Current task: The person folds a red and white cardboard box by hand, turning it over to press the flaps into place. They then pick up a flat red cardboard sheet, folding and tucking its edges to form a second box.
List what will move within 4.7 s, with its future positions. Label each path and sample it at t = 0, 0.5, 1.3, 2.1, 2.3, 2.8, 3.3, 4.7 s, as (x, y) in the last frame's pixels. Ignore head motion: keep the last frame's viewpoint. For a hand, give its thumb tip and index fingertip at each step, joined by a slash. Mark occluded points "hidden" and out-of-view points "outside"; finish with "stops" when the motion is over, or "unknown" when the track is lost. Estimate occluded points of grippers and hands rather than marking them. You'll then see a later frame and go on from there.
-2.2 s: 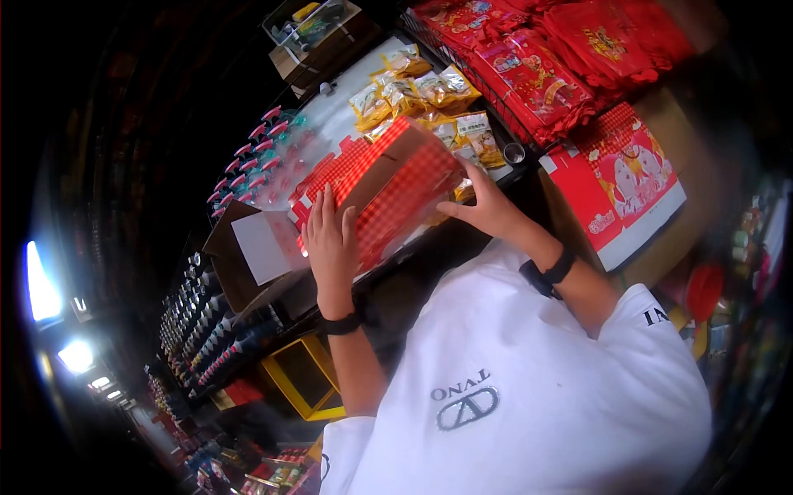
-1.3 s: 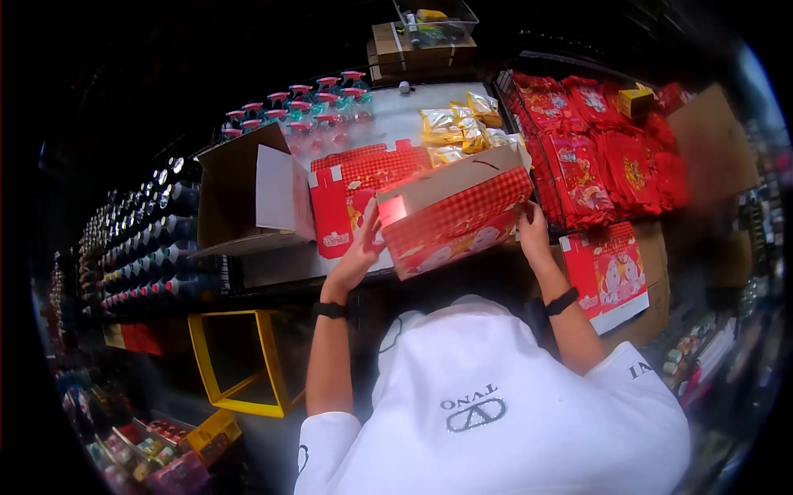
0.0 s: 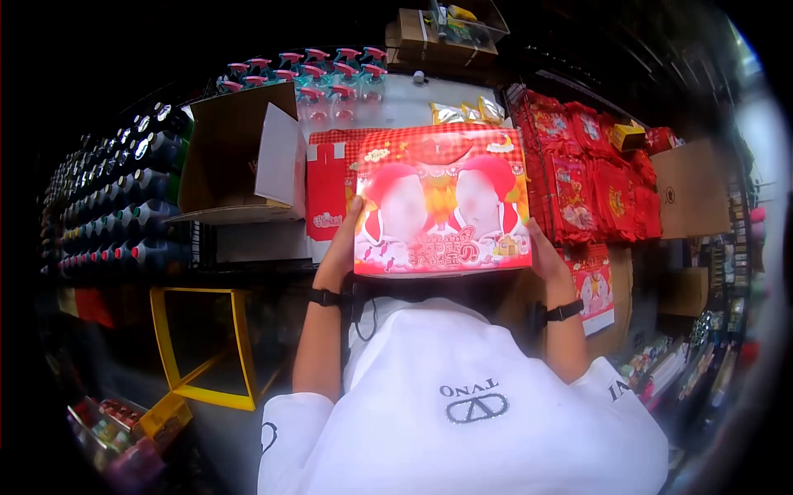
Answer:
red and white assembled gift box: (442, 204) (452, 208) (449, 172) (444, 164) (443, 171) (461, 212) (487, 239) (464, 181)
left hand: (359, 196)/(383, 203) (383, 222)/(367, 184) (461, 233)/(416, 185) (466, 212)/(432, 182) (447, 209)/(414, 182) (377, 221)/(374, 197) (427, 285)/(404, 213) (426, 209)/(407, 182)
right hand: (532, 217)/(507, 213) (536, 219)/(498, 222) (529, 221)/(484, 214) (534, 216)/(481, 206) (534, 221)/(482, 210) (549, 275)/(540, 225) (537, 284)/(530, 254) (516, 204)/(520, 183)

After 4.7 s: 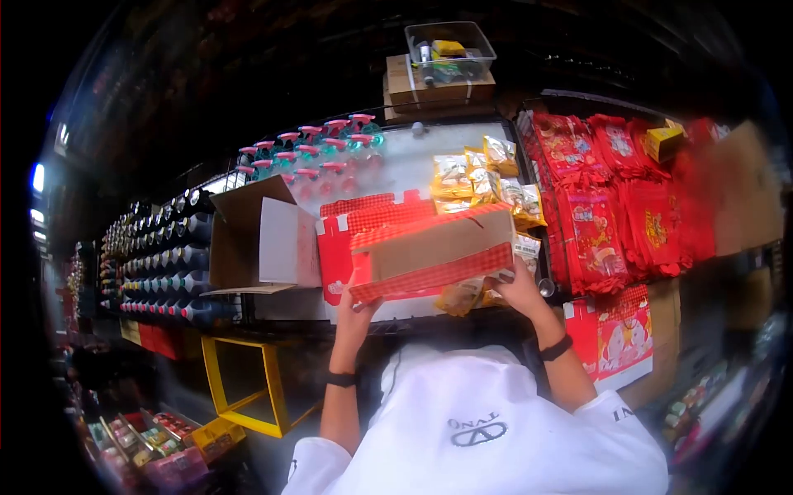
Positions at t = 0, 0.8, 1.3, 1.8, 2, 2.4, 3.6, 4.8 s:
red and white assembled gift box: (434, 257) (334, 188) (358, 160) (349, 163) (356, 162) (367, 159) stops
red printed flat-pack cardboard box: (344, 247) (344, 247) (369, 253) (379, 256) (384, 259) (384, 263) (379, 266) (393, 250)
left hand: (380, 299)/(364, 274) (339, 230)/(322, 203) (326, 306)/(322, 298) (333, 304)/(328, 299) (335, 308)/(331, 303) (332, 298)/(329, 293) (319, 289)/(314, 284) (307, 279)/(295, 270)
right hand: (487, 280)/(495, 252) (472, 167)/(473, 171) (429, 134)/(426, 143) (421, 141)/(419, 153) (424, 139)/(418, 146) (444, 161)/(435, 164) (428, 268)/(436, 263) (487, 262)/(488, 253)

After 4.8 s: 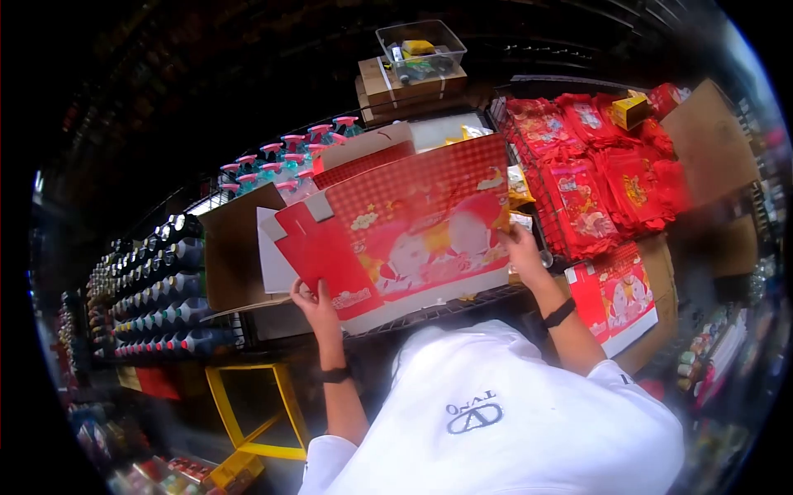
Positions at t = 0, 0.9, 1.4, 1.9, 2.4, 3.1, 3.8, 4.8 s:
red printed flat-pack cardboard box: (403, 238) (481, 233) (491, 215) (480, 205) (493, 215) (468, 216) (482, 220) (550, 218)
left hand: (322, 278)/(306, 272) (433, 259)/(354, 222) (430, 254)/(345, 226) (415, 267)/(362, 239) (457, 336)/(443, 297) (379, 279)/(372, 254) (441, 270)/(389, 219) (522, 272)/(514, 227)
right hand: (497, 233)/(495, 226) (555, 226)/(554, 220) (564, 230)/(563, 227) (549, 241)/(550, 223) (551, 255)/(562, 214) (549, 240)/(541, 212) (535, 238)/(540, 216) (574, 239)/(559, 230)

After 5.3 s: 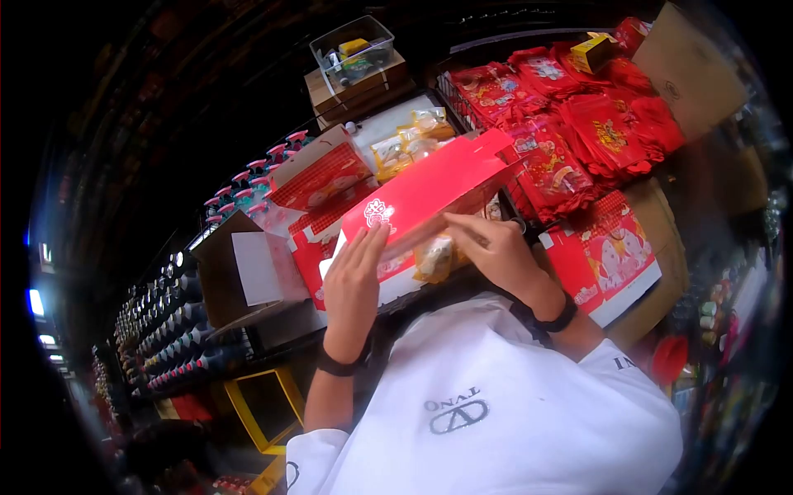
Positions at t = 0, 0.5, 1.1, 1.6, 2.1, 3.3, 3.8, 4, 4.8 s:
red printed flat-pack cardboard box: (421, 204) (419, 245) (417, 252) (413, 254) (409, 251) (398, 258) (414, 245) (416, 254) (393, 264)
left hand: (367, 260)/(382, 228) (401, 257)/(410, 239) (395, 259)/(400, 244) (366, 272)/(375, 256) (374, 274)/(384, 259) (428, 268)/(429, 255) (360, 268)/(366, 254) (364, 268)/(371, 254) (403, 273)/(412, 260)
right hand: (453, 240)/(451, 219) (472, 235)/(456, 225) (466, 242)/(451, 230) (472, 237)/(458, 229) (471, 239)/(456, 227) (470, 252)/(453, 245) (488, 228)/(483, 218) (475, 241)/(462, 228) (477, 253)/(453, 245)

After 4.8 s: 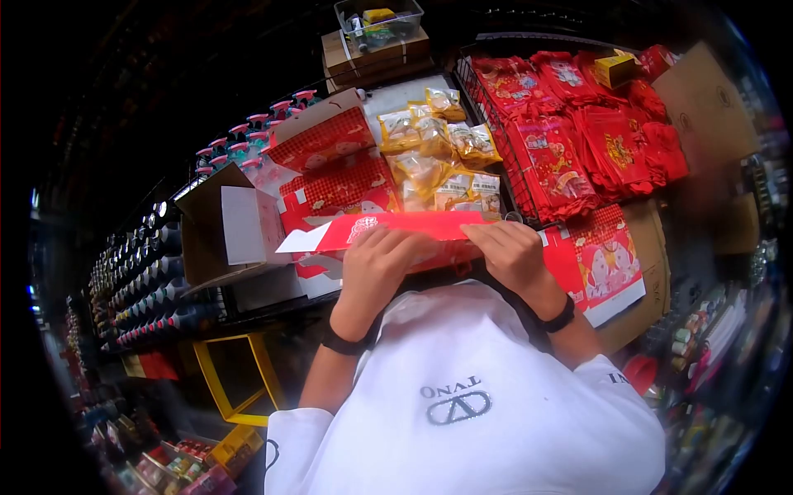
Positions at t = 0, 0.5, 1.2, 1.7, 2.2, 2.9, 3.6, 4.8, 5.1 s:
red printed flat-pack cardboard box: (403, 238) (419, 233) (436, 242) (430, 236) (430, 190) (459, 170) (482, 153) (425, 180) (450, 188)
left hand: (412, 249)/(425, 237) (372, 254)/(381, 240) (411, 259)/(398, 239) (405, 242)/(416, 230) (365, 220)/(366, 211) (394, 226)/(397, 219) (415, 245)/(422, 230) (429, 234)/(435, 212) (411, 217)/(428, 209)
right hand: (489, 239)/(468, 227) (494, 235)/(480, 216) (487, 255)/(472, 245) (480, 228)/(472, 214) (510, 196)/(511, 177) (459, 187)/(471, 161) (474, 196)/(478, 159) (456, 213)/(452, 190) (465, 224)/(457, 202)

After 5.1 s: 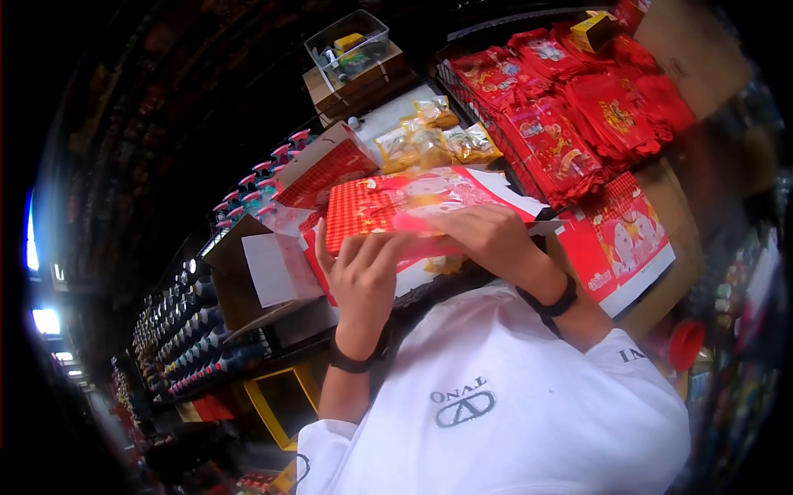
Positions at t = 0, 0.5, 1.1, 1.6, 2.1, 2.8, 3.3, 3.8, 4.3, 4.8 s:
red printed flat-pack cardboard box: (428, 208) (433, 243) (382, 199) (398, 209) (402, 213) (393, 196) (391, 219) (386, 224) (380, 231) (390, 235)
left hand: (395, 244)/(408, 233) (396, 248)/(398, 235) (313, 253)/(314, 244) (308, 247)/(306, 230) (319, 257)/(309, 242) (337, 266)/(291, 244) (385, 227)/(401, 246) (353, 236)/(392, 251) (394, 241)/(421, 272) (394, 253)/(422, 280)
right hand: (452, 238)/(439, 219) (492, 223)/(483, 214) (542, 176)/(547, 161) (505, 203)/(487, 189) (509, 206)/(485, 200) (492, 213)/(490, 207) (476, 232)/(446, 207) (477, 249)/(448, 220) (453, 259)/(431, 244) (450, 227)/(442, 257)

